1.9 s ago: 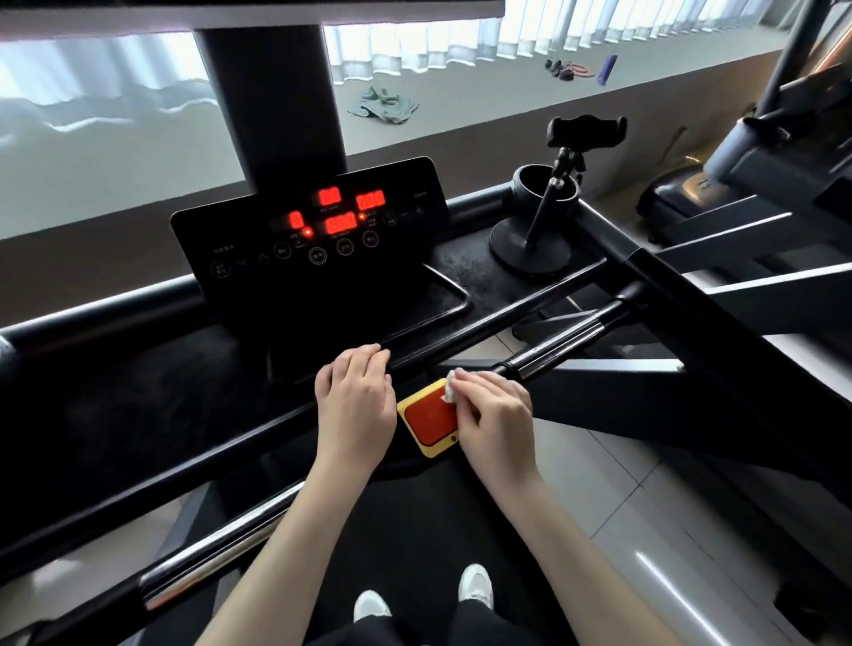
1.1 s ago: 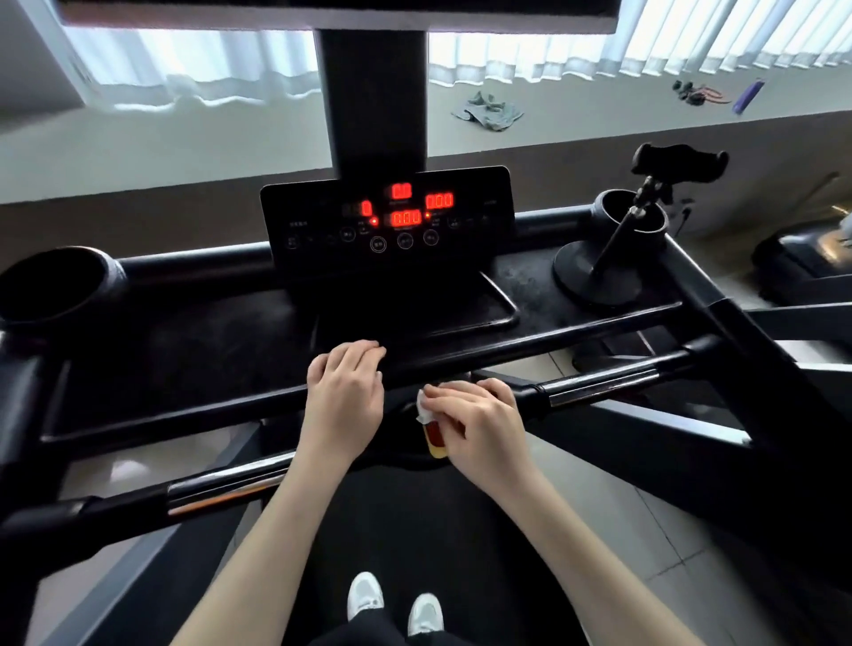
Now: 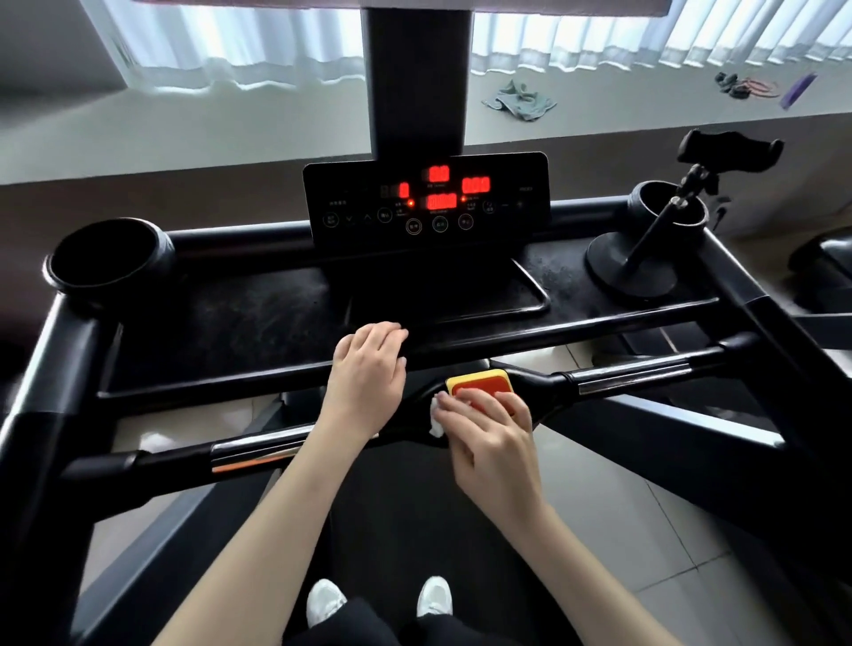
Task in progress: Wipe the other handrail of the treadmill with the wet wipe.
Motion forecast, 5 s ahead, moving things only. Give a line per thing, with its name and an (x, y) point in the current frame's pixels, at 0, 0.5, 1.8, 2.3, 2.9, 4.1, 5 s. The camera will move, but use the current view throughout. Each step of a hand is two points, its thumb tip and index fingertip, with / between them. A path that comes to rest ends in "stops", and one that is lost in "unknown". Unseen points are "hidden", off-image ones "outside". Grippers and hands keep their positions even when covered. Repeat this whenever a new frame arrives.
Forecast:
small white wet wipe: (435, 418) (399, 398) (407, 427) (362, 419) (374, 426) (312, 433) (232, 460)
left hand: (394, 359)/(398, 336) (359, 361)/(361, 341) (337, 365)/(344, 356) (283, 390)/(288, 373) (279, 390)/(289, 373) (136, 438)/(135, 402) (134, 440)/(134, 404)
right hand: (456, 418)/(438, 409) (407, 390)/(400, 403) (427, 431)/(405, 421) (372, 414)/(365, 413) (389, 429)/(374, 418) (323, 432)/(313, 426) (251, 457)/(238, 457)

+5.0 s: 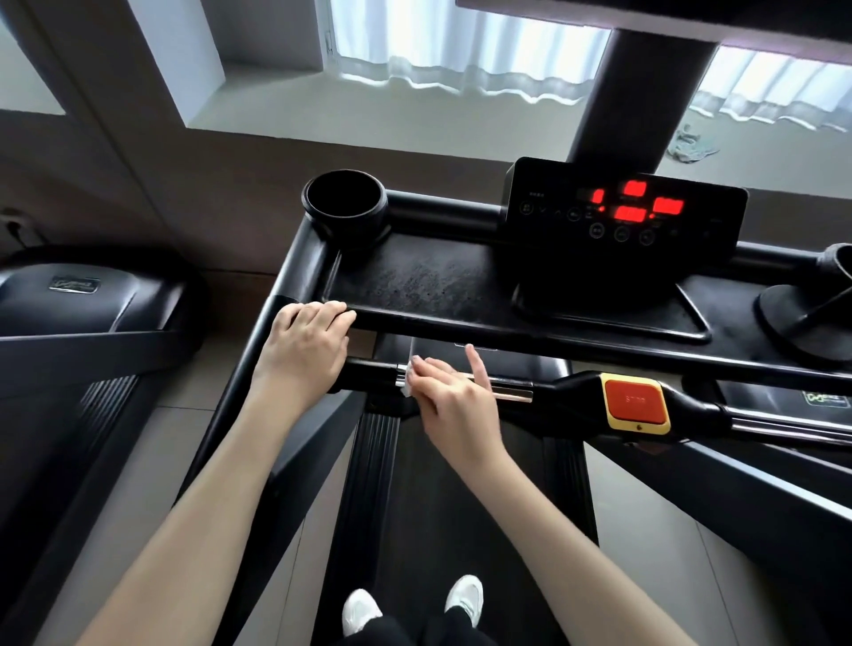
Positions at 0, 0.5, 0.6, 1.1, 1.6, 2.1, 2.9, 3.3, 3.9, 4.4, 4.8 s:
small white wet wipe: (407, 381) (423, 379) (415, 374) (373, 373) (366, 376) (344, 377) (328, 354) (313, 362) (303, 374) (309, 366) (305, 351)
left hand: (334, 342)/(342, 314) (333, 347)/(342, 319) (331, 347)/(341, 318) (297, 348)/(299, 309) (295, 342)/(287, 305) (281, 329)/(267, 301) (283, 339)/(270, 309) (265, 328)/(265, 312) (248, 335)/(266, 314) (247, 336)/(260, 312) (264, 330)/(261, 312)
right hand: (422, 383)/(413, 380) (434, 382)/(425, 383) (422, 372)/(416, 376) (387, 371)/(380, 373) (381, 379)/(367, 371) (367, 387)/(349, 372) (333, 352)/(329, 348) (323, 368)/(316, 370) (318, 384)/(307, 382) (322, 368)/(312, 364) (311, 351)/(308, 354)

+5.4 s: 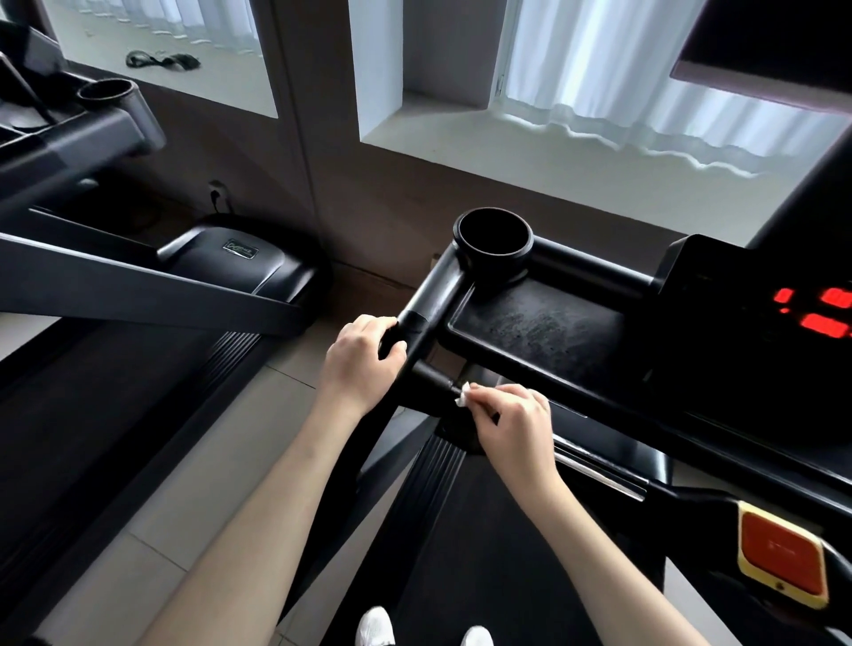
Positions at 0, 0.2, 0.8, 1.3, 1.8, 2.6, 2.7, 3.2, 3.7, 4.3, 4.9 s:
small white wet wipe: (463, 394) (455, 387) (456, 402) (463, 403) (503, 422) (520, 418) (491, 418) (530, 441) (520, 416) (559, 430) (552, 456)
left hand: (399, 342)/(392, 324) (399, 343)/(392, 325) (412, 362)/(412, 335) (430, 389)/(424, 355) (437, 380)/(432, 343) (437, 388)/(433, 360) (438, 392)/(440, 367) (436, 396)/(441, 376) (462, 427)/(467, 399) (464, 425)/(469, 399) (467, 420)/(469, 396)
right hand: (468, 404)/(466, 397) (457, 393)/(454, 390) (464, 412)/(455, 414) (469, 410)/(463, 412) (510, 427)/(502, 431) (528, 425)/(520, 418) (501, 431)/(489, 422) (547, 446)/(533, 440) (531, 427)/(518, 416) (575, 427)/(559, 420) (577, 477)/(555, 456)

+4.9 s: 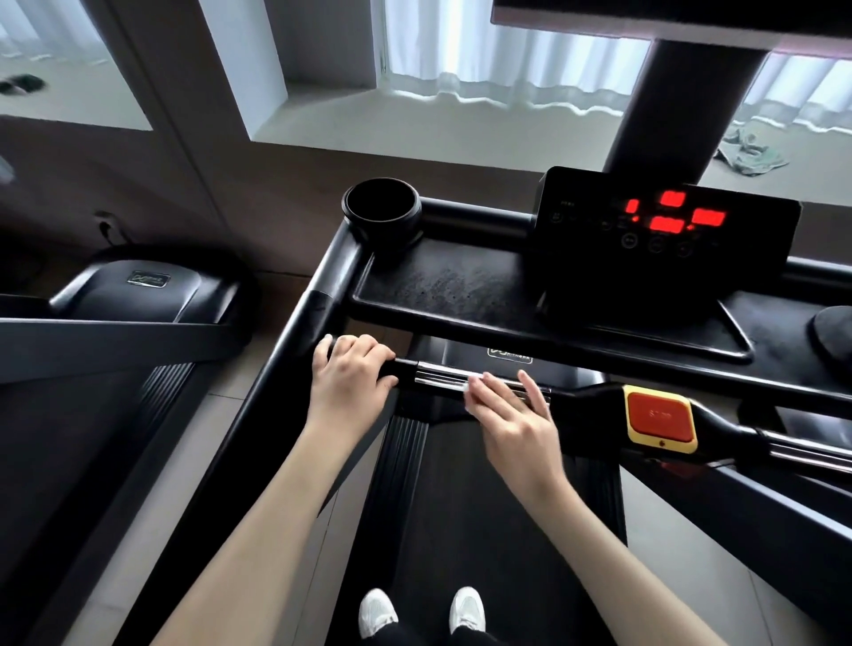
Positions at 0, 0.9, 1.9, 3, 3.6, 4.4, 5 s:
small white wet wipe: (469, 392) (479, 378) (504, 385) (553, 388) (577, 388) (573, 406) (618, 436)
left hand: (389, 381)/(386, 358) (432, 401)/(435, 371) (430, 395)/(433, 373) (491, 408)/(493, 379) (487, 399)/(488, 382) stops
right hand: (493, 403)/(471, 390) (492, 379)/(486, 378) (519, 385)/(509, 377) (568, 395)/(560, 396) (593, 391)/(582, 395) (589, 414)/(578, 400) (633, 441)/(624, 429)

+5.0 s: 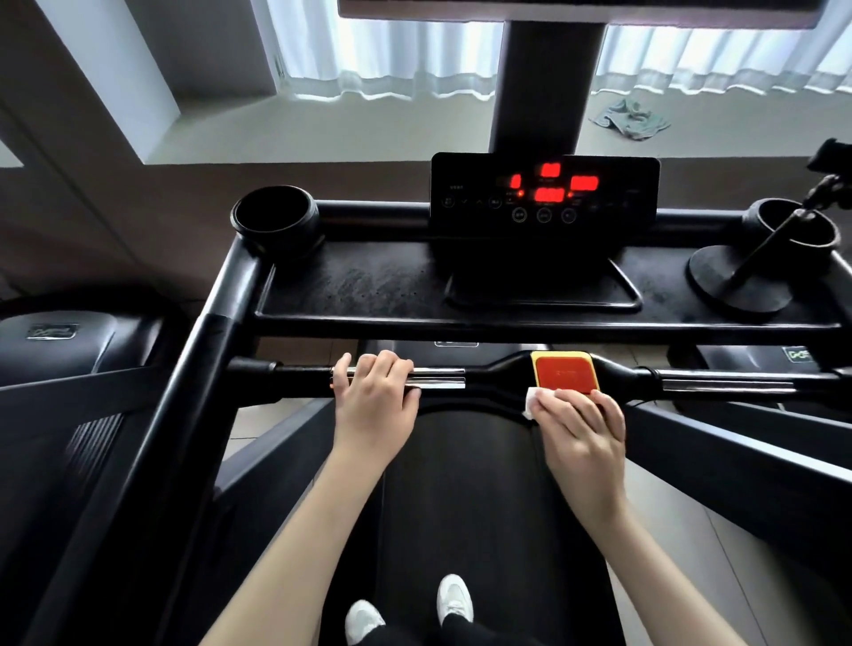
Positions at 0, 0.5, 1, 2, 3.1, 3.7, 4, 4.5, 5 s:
small white wet wipe: (532, 402) (498, 364) (561, 356) (579, 393) (589, 360) (593, 381) (599, 389) (631, 382) (617, 371)
left hand: (409, 394)/(405, 370) (416, 395)/(414, 368) (462, 397)/(463, 367) (461, 397)/(460, 370) (460, 398)/(460, 371) (460, 398)/(460, 373) (509, 393)/(512, 358) (556, 398)/(552, 364) (593, 382)/(576, 356)
right hand: (547, 403)/(537, 394) (511, 364)/(502, 364) (574, 361)/(566, 359) (589, 400)/(580, 391) (601, 375)/(593, 369) (601, 398)/(597, 384) (601, 404)/(600, 391) (631, 391)/(627, 384) (629, 378)/(619, 377)

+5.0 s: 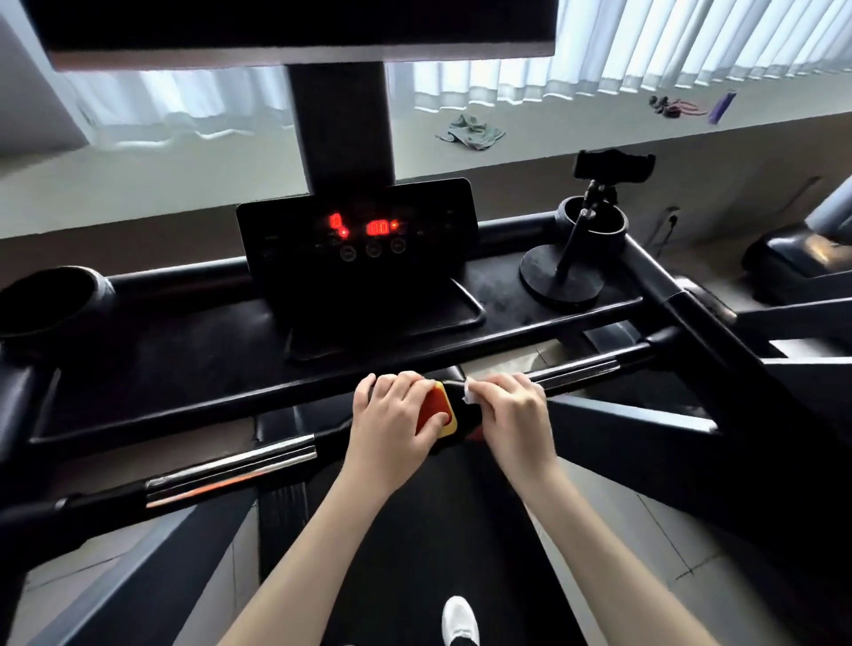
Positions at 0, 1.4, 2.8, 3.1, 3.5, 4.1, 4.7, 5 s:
small white wet wipe: (470, 392) (529, 368) (537, 373) (564, 363) (555, 377) (572, 365) (609, 352) (632, 347)
left hand: (445, 412)/(431, 386) (469, 406)/(457, 373) (483, 412)/(503, 376) (494, 418)/(498, 396) (512, 401)/(498, 392) (512, 394)/(501, 380) (553, 381)/(529, 319) (555, 378)/(530, 316)
right hand: (481, 396)/(472, 397) (538, 374)/(530, 378) (547, 382)/(535, 376) (571, 386)/(559, 378) (558, 394)/(553, 392) (586, 377)/(576, 373) (612, 374)/(608, 364) (639, 366)/(628, 360)

